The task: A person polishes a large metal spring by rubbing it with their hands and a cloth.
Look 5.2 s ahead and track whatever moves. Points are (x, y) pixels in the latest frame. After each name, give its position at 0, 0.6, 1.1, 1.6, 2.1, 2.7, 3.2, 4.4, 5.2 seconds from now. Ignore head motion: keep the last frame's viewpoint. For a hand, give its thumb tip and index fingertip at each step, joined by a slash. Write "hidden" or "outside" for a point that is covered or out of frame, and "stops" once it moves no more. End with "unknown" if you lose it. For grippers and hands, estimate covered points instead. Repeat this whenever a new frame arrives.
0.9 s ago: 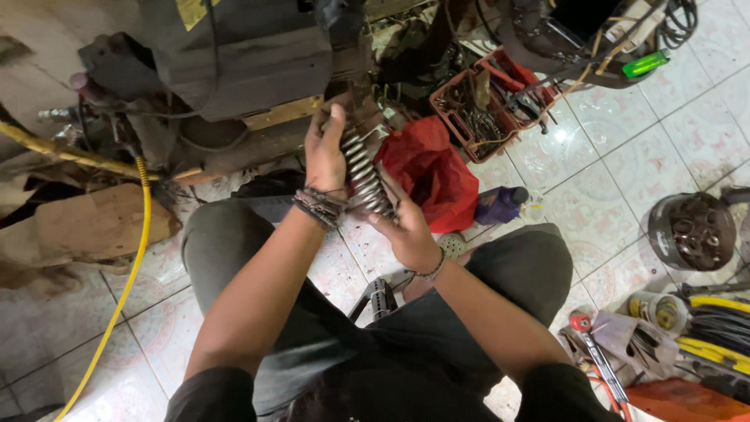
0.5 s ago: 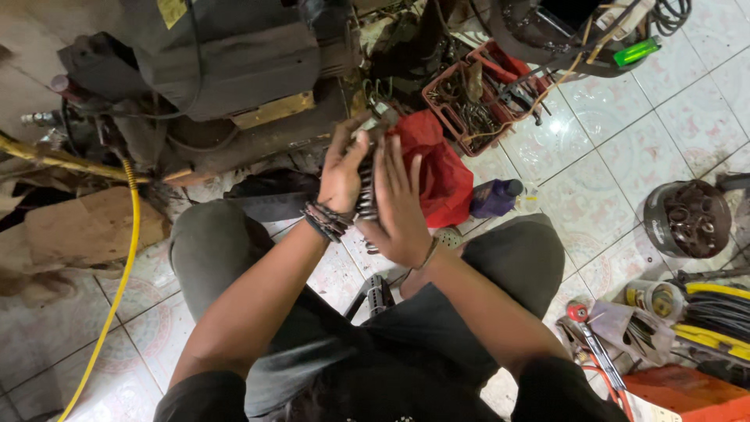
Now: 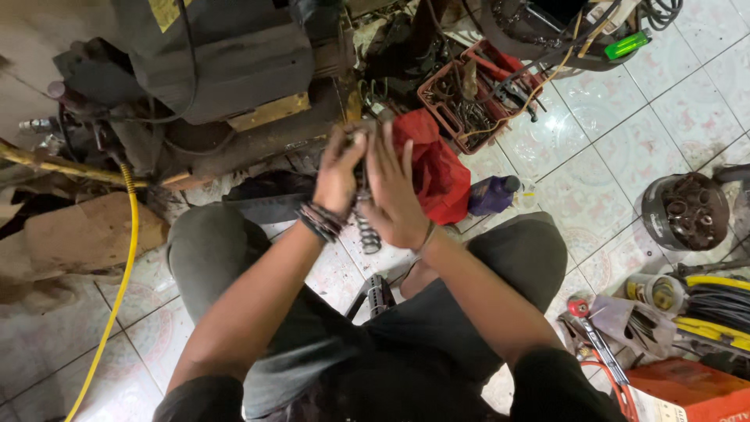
large metal coil spring: (364, 188) (359, 181) (353, 177) (344, 156) (362, 177) (359, 179) (344, 175) (362, 185) (353, 174)
left hand: (356, 130)/(359, 115) (350, 126)/(352, 102) (342, 119)/(342, 96) (308, 105)/(325, 82) (352, 130)/(361, 115) (342, 132)/(346, 121) (337, 117)/(339, 111) (350, 128)/(351, 122) (341, 116)/(345, 111)
right hand: (351, 210)/(360, 139) (342, 211)/(358, 141) (339, 227)/(357, 154) (354, 204)/(363, 160) (348, 207)/(369, 136) (338, 200)/(358, 134) (339, 217)/(351, 153) (349, 200)/(359, 135) (342, 207)/(352, 143)

